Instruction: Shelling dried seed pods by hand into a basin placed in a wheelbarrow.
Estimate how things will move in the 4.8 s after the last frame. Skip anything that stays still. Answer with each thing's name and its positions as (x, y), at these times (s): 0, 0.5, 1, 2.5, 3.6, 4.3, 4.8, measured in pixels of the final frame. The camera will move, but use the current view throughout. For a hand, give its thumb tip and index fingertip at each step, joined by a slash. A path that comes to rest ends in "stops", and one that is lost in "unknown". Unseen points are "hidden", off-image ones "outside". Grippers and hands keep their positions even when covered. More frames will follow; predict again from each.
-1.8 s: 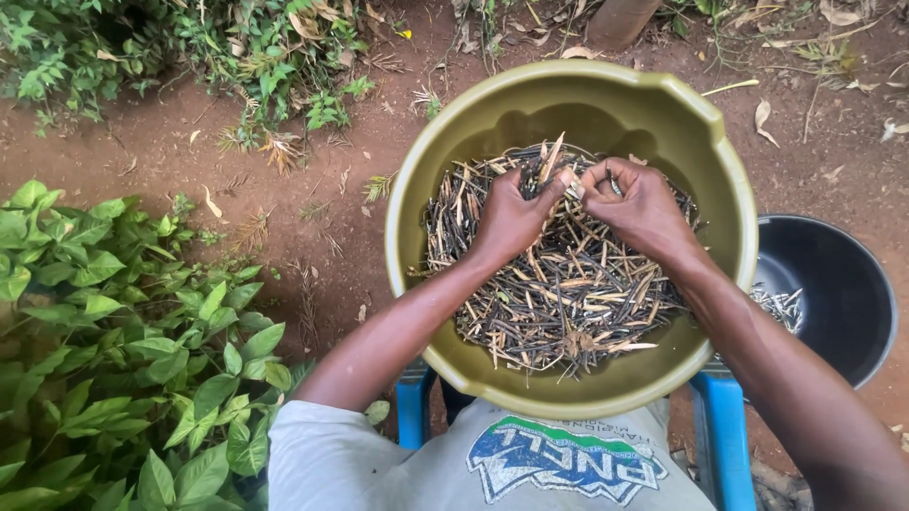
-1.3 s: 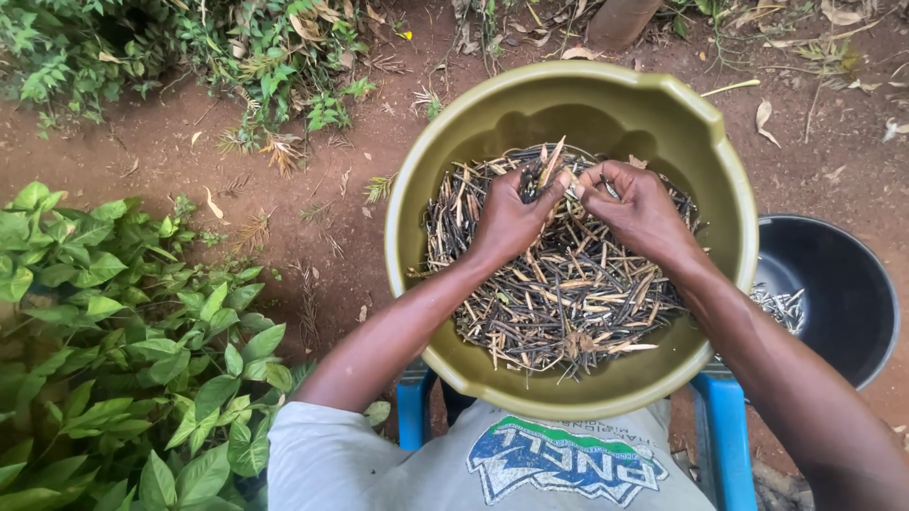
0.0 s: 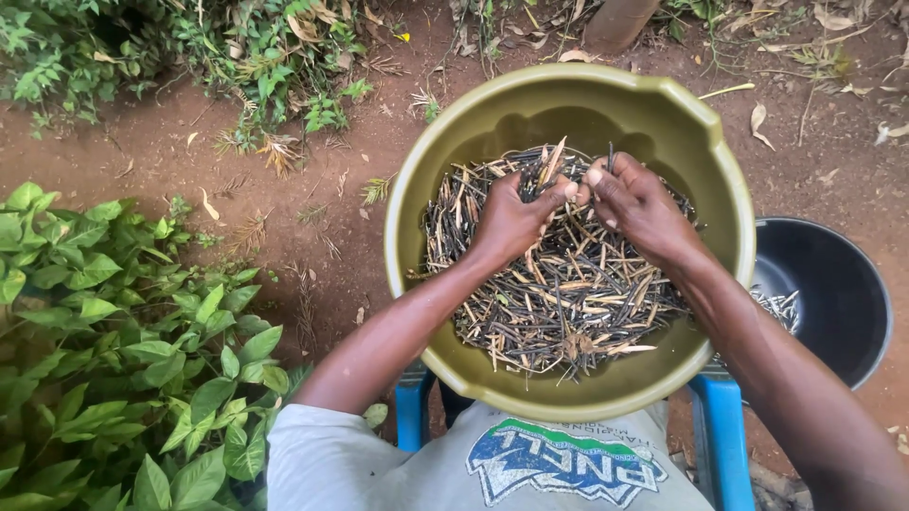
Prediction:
bunch of dried seed pods: (538, 177) (536, 175) (532, 175) (502, 165) (539, 173) stops
dark dried seed pod: (608, 169) (612, 174) (627, 163) hidden hidden hidden hidden
long tan seed pod: hidden hidden hidden (519, 192) (571, 178) stops
left hand: (562, 198)/(555, 200) (563, 199)/(556, 196) (559, 195)/(551, 191) (522, 162)/(520, 167) (554, 185)/(538, 178) (560, 192)/(552, 194) (561, 186)/(553, 194)
right hand: (597, 177)/(594, 184) (594, 170)/(585, 179) (615, 156)/(590, 160) (543, 254)/(546, 244) (578, 213)/(574, 197) (587, 190)/(576, 187) (583, 194)/(577, 186)

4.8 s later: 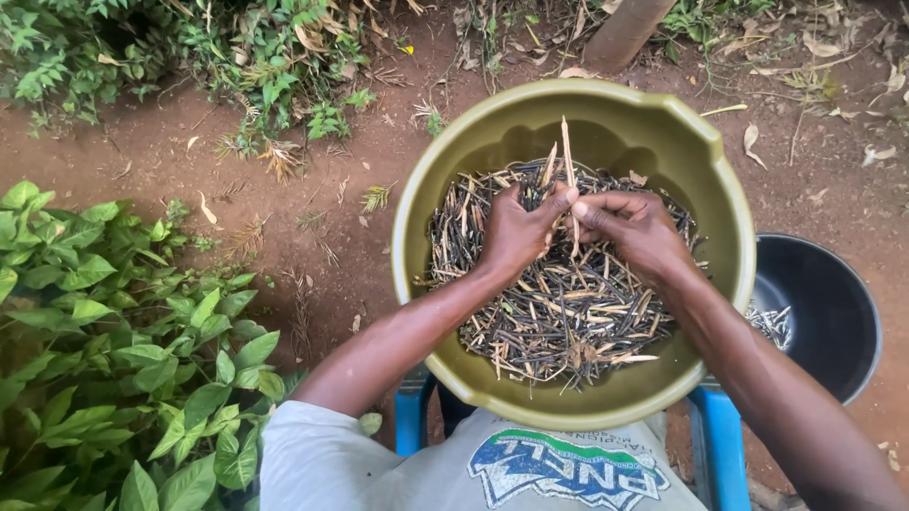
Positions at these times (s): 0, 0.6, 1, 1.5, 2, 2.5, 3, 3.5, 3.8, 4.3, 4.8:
bunch of dried seed pods: (538, 187) (540, 189) (518, 180) (524, 182) (530, 184) (514, 179) (509, 174) (514, 177) (506, 175) (509, 175) (515, 178)
long tan seed pod: (571, 187) (570, 183) (570, 190) (572, 206) (563, 189) (550, 178) (547, 176) (552, 181) (544, 177) (549, 178) (553, 183)
left hand: (560, 201)/(553, 209) (558, 201)/(550, 214) (542, 185)/(536, 198) (551, 187)/(552, 195) (562, 195)/(552, 202) (550, 184)/(536, 179) (546, 181)/(533, 193) (543, 189)/(532, 188) (539, 180)/(528, 177) (542, 180)/(531, 179) (545, 183)/(533, 183)
right hand: (582, 210)/(576, 202) (585, 208)/(575, 209) (597, 211)/(596, 214) (591, 218)/(592, 213) (588, 215)/(578, 201) (590, 216)/(570, 206) (591, 209)/(583, 205) (592, 223)/(581, 206) (595, 220)/(581, 202) (594, 204)/(583, 205) (587, 212)/(582, 214)

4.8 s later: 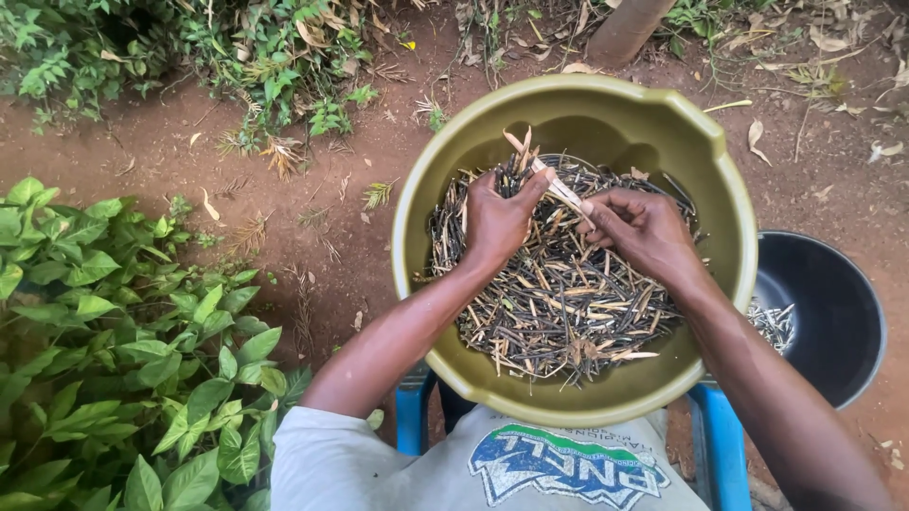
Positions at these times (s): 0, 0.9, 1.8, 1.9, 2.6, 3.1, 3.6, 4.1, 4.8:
bunch of dried seed pods: (514, 175) (529, 181) (535, 184) (529, 178) (547, 188) (535, 183) (538, 187) (535, 184) (547, 187)
long tan seed pod: (552, 180) (565, 185) (589, 196) (588, 195) (597, 200) (591, 202) (593, 199) (596, 200) (642, 193)
left hand: (545, 180)/(533, 180) (561, 194)/(546, 202) (568, 205)/(553, 198) (556, 194)/(545, 198) (568, 212)/(559, 219) (557, 205)/(551, 218) (565, 207)/(553, 203) (563, 204)/(557, 197) (573, 197)/(566, 200)
right hand: (587, 209)/(582, 211) (582, 208)/(577, 172) (593, 209)/(588, 197) (594, 212)/(590, 202) (585, 202)/(579, 195) (578, 216)/(576, 211) (582, 214)/(587, 212) (579, 208)/(574, 206) (616, 175)/(603, 175)

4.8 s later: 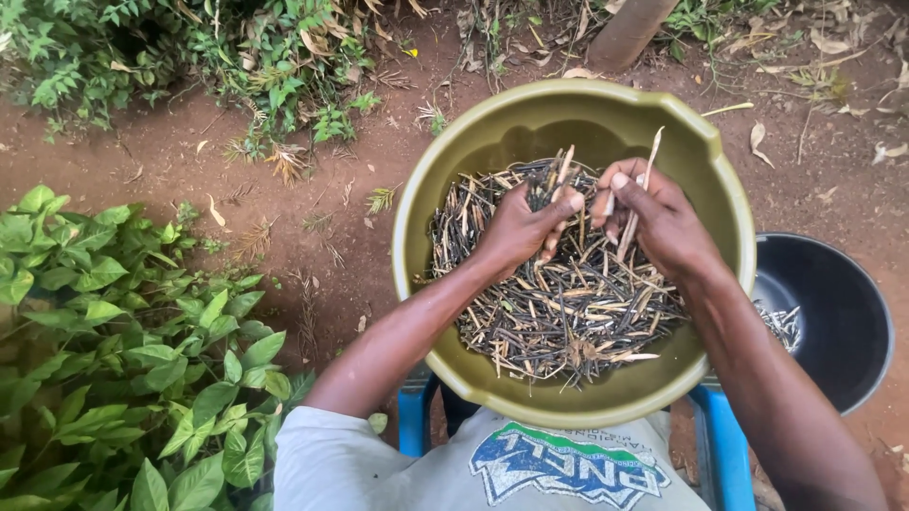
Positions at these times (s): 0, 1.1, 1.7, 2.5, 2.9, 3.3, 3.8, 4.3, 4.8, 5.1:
long tan seed pod: (641, 194) (692, 180) (647, 191) (626, 203) (632, 203) (610, 206) (584, 228) (629, 210) (613, 212) (615, 211)
long tan seed pod: hidden (607, 228) (571, 207) (569, 201) (575, 202) (569, 188) (561, 206) (578, 191) (570, 198) (568, 190)
left hand: (573, 199)/(566, 202) (558, 193)/(546, 200) (563, 204)/(553, 202) (558, 205)/(546, 208) (556, 197)/(549, 202) (555, 200)/(550, 209) (545, 199)/(547, 208) (558, 191)/(559, 200) (566, 211)/(550, 209) (560, 203)/(544, 210)
right hand: (615, 176)/(603, 177) (646, 165)/(632, 169) (622, 171)/(593, 171) (587, 212)/(576, 207) (586, 224)/(582, 212) (575, 205)/(569, 217) (570, 234)/(565, 230) (600, 222)/(590, 223) (584, 228)/(578, 238) (585, 215)/(574, 225)

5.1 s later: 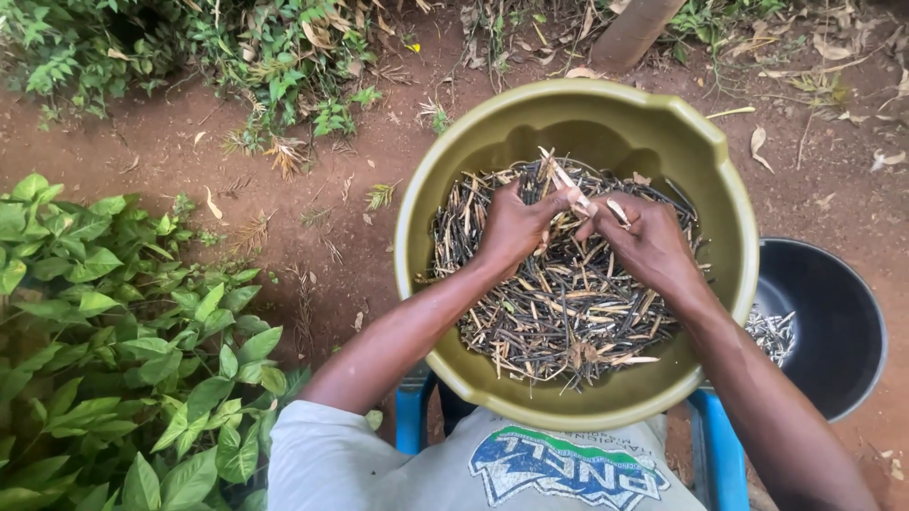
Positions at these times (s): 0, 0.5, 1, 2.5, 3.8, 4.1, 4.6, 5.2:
bunch of dried seed pods: (535, 186) (534, 186) (543, 189) (530, 187) (533, 190) (525, 183) (534, 190) (549, 200)
long tan seed pod: (619, 214) (617, 216) (625, 213) (637, 207) (609, 215) (661, 190) (666, 189) (623, 200)
long tan seed pod: (572, 192) (573, 185) (576, 183) (562, 192) (563, 188) (562, 185) (576, 199) (587, 212)
left hand: (565, 205)/(548, 212) (563, 207)/(550, 211) (578, 203)/(564, 205) (561, 201)/(549, 199) (559, 188)/(545, 191) (561, 193)/(542, 217) (570, 205)/(553, 223) (582, 216)/(567, 214)
right hand: (589, 218)/(577, 227) (584, 217)/(580, 221) (588, 220)/(582, 218) (589, 214)/(592, 201) (584, 219)/(579, 211) (629, 179)/(607, 168) (634, 174)/(616, 187) (596, 188)/(583, 198)

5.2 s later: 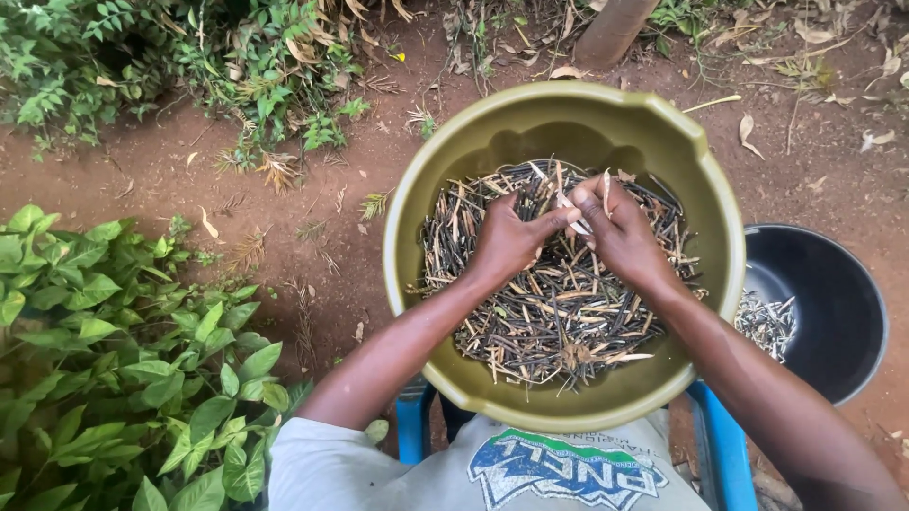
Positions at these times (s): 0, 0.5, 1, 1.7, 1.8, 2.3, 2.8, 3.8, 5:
long tan seed pod: (606, 199) (592, 207) (648, 183) (692, 176) (695, 176) (638, 194) (619, 206) stops
long tan seed pod: (572, 213) (568, 216) (612, 169) (666, 158) (669, 158) (613, 192) (594, 208) (588, 207) (596, 205)
curved brown seed pod: hidden hidden hidden (593, 189) (603, 193) (577, 221) (560, 204) (557, 202) (563, 208)
left hand: (567, 217)/(553, 216) (559, 206)/(546, 205) (561, 205)/(557, 205) (568, 222)/(560, 219) (552, 202)/(545, 202) (553, 226)/(546, 215) (552, 214)/(540, 207) (543, 206)/(539, 206) (543, 202)/(543, 196)
right hand: (579, 189)/(568, 199) (565, 200)/(551, 195) (609, 175)/(589, 168) (627, 165)/(622, 156) (636, 165)/(630, 158) (579, 204)/(576, 189) (554, 226)/(560, 218) (566, 218)/(567, 210) (572, 240)/(571, 226)

